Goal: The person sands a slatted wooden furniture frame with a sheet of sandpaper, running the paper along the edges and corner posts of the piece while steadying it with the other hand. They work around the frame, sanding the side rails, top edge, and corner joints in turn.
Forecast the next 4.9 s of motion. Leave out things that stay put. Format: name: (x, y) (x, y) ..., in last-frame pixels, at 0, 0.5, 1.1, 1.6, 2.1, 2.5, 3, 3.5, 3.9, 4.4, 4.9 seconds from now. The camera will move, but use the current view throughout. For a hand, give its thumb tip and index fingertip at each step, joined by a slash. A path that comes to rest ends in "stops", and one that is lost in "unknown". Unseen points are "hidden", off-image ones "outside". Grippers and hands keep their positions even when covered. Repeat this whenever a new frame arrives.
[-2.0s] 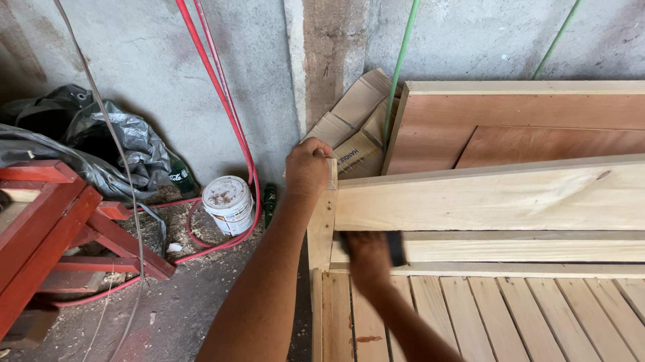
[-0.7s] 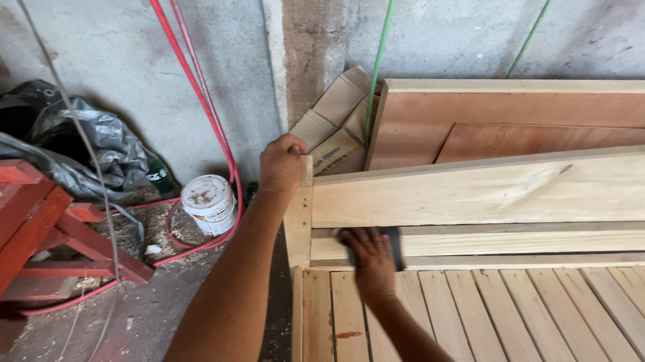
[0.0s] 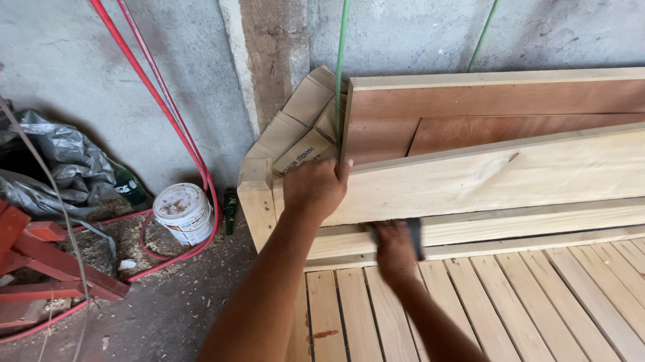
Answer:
dark gray sandpaper sheet: (401, 238) (413, 237) (502, 231) (487, 228) (400, 238) (511, 230) (508, 229) (356, 239) (473, 231) (358, 238) (379, 239)
left hand: (351, 163)/(334, 182) (365, 178)/(341, 176) (367, 178)/(343, 178) (365, 179)/(342, 178) (365, 179)/(341, 179) (366, 179)/(342, 179) (365, 179)/(341, 179) (362, 179)/(339, 176) (359, 180)/(340, 175) (336, 190)/(320, 176) (298, 164)/(281, 174)
right hand: (392, 238)/(384, 220) (390, 229)/(387, 220) (469, 220)/(469, 204) (464, 222)/(465, 205) (385, 243)/(376, 224) (478, 215)/(481, 206) (473, 216)/(473, 203) (341, 247)/(329, 233) (437, 219)/(433, 212) (341, 240)/(337, 230) (359, 234)/(355, 219)

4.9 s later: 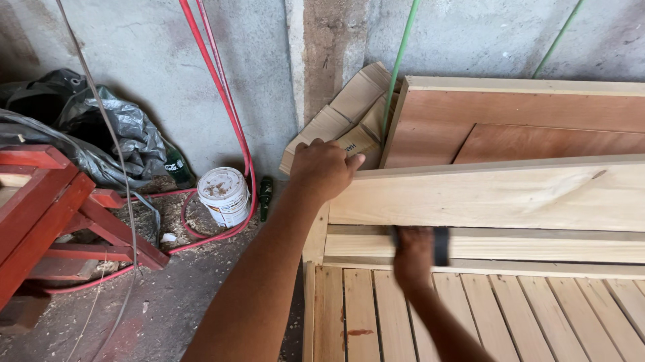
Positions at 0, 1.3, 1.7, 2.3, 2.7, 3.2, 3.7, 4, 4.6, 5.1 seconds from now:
dark gray sandpaper sheet: (427, 244) (353, 242) (367, 243) (407, 230) (367, 233) (330, 233) (339, 241) (306, 248) (306, 282) (300, 259)
left hand: (362, 159)/(341, 168) (354, 161)/(335, 165) (345, 163)/(328, 176) (323, 174)/(318, 174) (313, 175)/(316, 181) (315, 172)/(319, 176) (315, 171)/(322, 172) (319, 169)/(321, 173) (323, 170)/(323, 174) (329, 181)/(322, 172)
right hand: (406, 237)/(403, 221) (332, 248)/(331, 227) (354, 248)/(351, 232) (396, 228)/(392, 220) (362, 234)/(366, 219) (323, 231)/(340, 226) (334, 239)/(334, 237) (301, 249)/(301, 252) (297, 263)/(307, 253) (310, 269)/(318, 259)

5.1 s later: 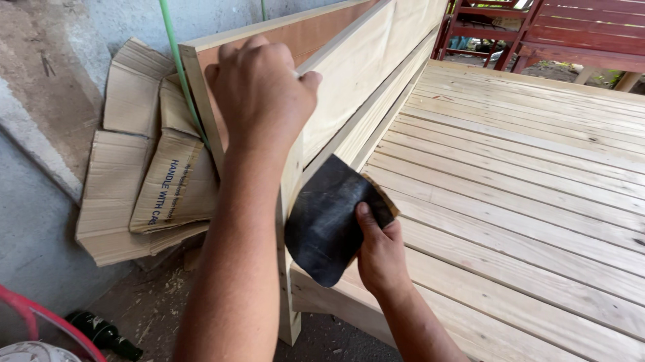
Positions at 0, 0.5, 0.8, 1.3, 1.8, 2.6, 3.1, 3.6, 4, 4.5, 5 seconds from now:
dark gray sandpaper sheet: (333, 219) (348, 169) (351, 182) (328, 206) (263, 225) (277, 119) (273, 115) (270, 211) (264, 170) (262, 181) (260, 203)
left hand: (309, 78)/(287, 76) (336, 224)/(300, 167) (373, 238)/(332, 185) (317, 218)/(315, 229) (282, 237)/(254, 204) (312, 169)/(301, 133) (309, 151)/(297, 104) (300, 210)/(283, 179) (299, 189)/(273, 146) (291, 204)/(262, 173) (289, 222)/(257, 195)
right hand: (360, 205)/(349, 194) (389, 168)/(365, 158) (367, 177)/(340, 173) (372, 185)/(369, 191) (318, 219)/(321, 201) (307, 243)/(300, 238) (311, 238)/(302, 236) (313, 239)/(301, 234) (311, 238)/(301, 234) (298, 246)/(294, 234) (294, 256)/(290, 235)

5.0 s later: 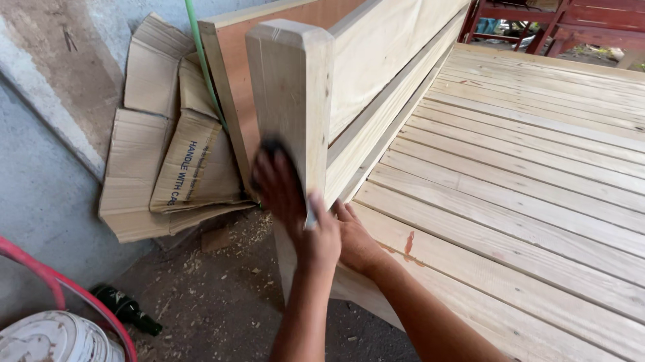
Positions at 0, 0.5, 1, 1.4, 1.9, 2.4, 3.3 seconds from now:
dark gray sandpaper sheet: (282, 179) (295, 221) (304, 241) (286, 216) (274, 192) (280, 220) (316, 278)
left hand: (313, 200)/(280, 171) (326, 239)/(292, 209) (327, 241)/(283, 218) (308, 228)/(269, 211) (291, 195)/(262, 180) (293, 219)/(271, 208) (334, 277)/(310, 256)
right hand: (314, 238)/(310, 217) (321, 237)/(313, 223) (324, 244)/(324, 238) (316, 254)/(310, 237) (329, 241)/(319, 236) (328, 236)/(318, 235) (330, 235)/(324, 236)

